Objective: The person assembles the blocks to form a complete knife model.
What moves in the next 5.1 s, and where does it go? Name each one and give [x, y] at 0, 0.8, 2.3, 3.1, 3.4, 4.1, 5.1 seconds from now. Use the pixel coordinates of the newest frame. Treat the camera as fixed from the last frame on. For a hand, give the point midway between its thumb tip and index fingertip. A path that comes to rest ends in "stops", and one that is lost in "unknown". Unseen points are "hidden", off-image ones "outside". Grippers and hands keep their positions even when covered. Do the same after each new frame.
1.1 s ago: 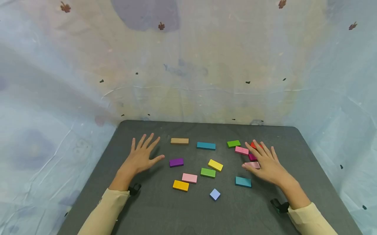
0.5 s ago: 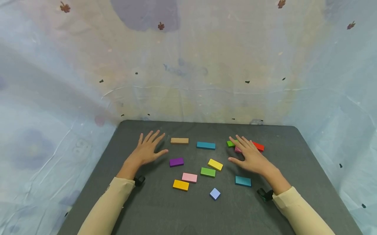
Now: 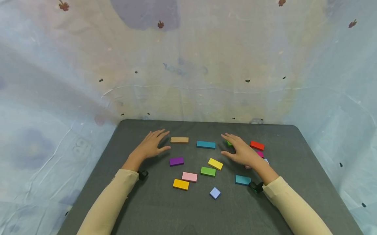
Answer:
long tan wooden block: [180, 140] [180, 140] [180, 145] stops
long teal-blue block: [206, 145] [206, 145] [206, 144] [206, 144] [205, 146] [200, 149] [198, 149]
left hand: [167, 140] [170, 140] [170, 146] stops
right hand: [220, 145] [213, 145] [210, 146] [210, 146] [210, 146] [205, 150] [202, 150]

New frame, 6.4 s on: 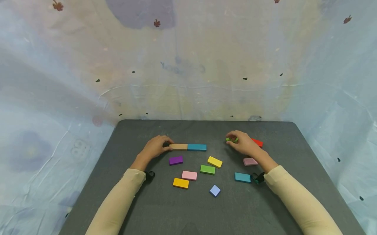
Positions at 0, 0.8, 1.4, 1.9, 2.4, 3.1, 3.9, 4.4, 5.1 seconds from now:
green block: [232, 140] [232, 140] [232, 140] [227, 140] [221, 144] [216, 147] [214, 148] stops
right hand: [225, 141] [236, 138] [234, 141] [229, 141] [223, 145] [217, 148] [215, 149] [214, 148] [217, 145]

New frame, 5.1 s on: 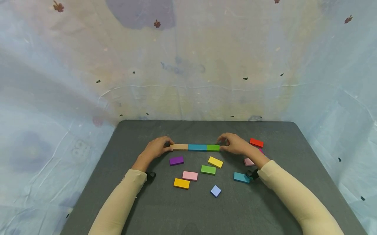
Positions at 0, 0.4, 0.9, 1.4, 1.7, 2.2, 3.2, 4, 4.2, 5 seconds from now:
pink block: [240, 148] [240, 148] [240, 148] [241, 148] [241, 148] [238, 147] [228, 149] stops
right hand: [217, 145] [232, 142] [241, 146] [242, 148] [242, 148] [239, 148] [229, 150] [227, 150] [227, 150] [233, 145]

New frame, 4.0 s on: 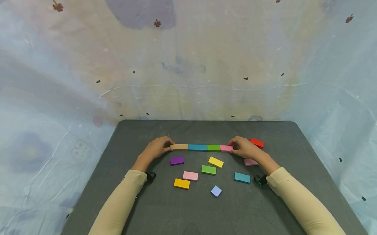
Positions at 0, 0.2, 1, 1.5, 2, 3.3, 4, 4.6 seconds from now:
red block: [257, 143] [257, 143] [257, 143] [257, 143] [256, 143] [253, 141] [242, 145] [240, 148]
right hand: [227, 150] [227, 149] [234, 145] [248, 142] [256, 142] [253, 142] [242, 146] [241, 149]

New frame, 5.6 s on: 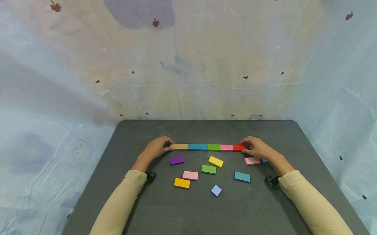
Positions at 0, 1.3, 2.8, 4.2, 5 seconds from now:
right hand: [239, 149] [223, 159] [219, 164] [216, 158] [215, 156]

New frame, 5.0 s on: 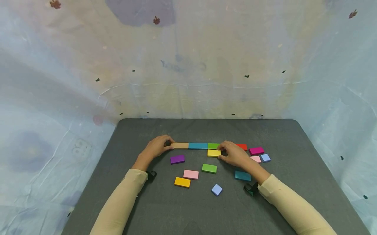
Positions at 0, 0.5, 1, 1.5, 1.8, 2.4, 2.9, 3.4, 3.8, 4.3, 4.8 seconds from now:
right hand: [216, 155] [217, 154] [217, 155] [217, 155] [216, 155] [217, 154] [217, 154] [218, 155] [215, 158] [210, 168] [208, 171]

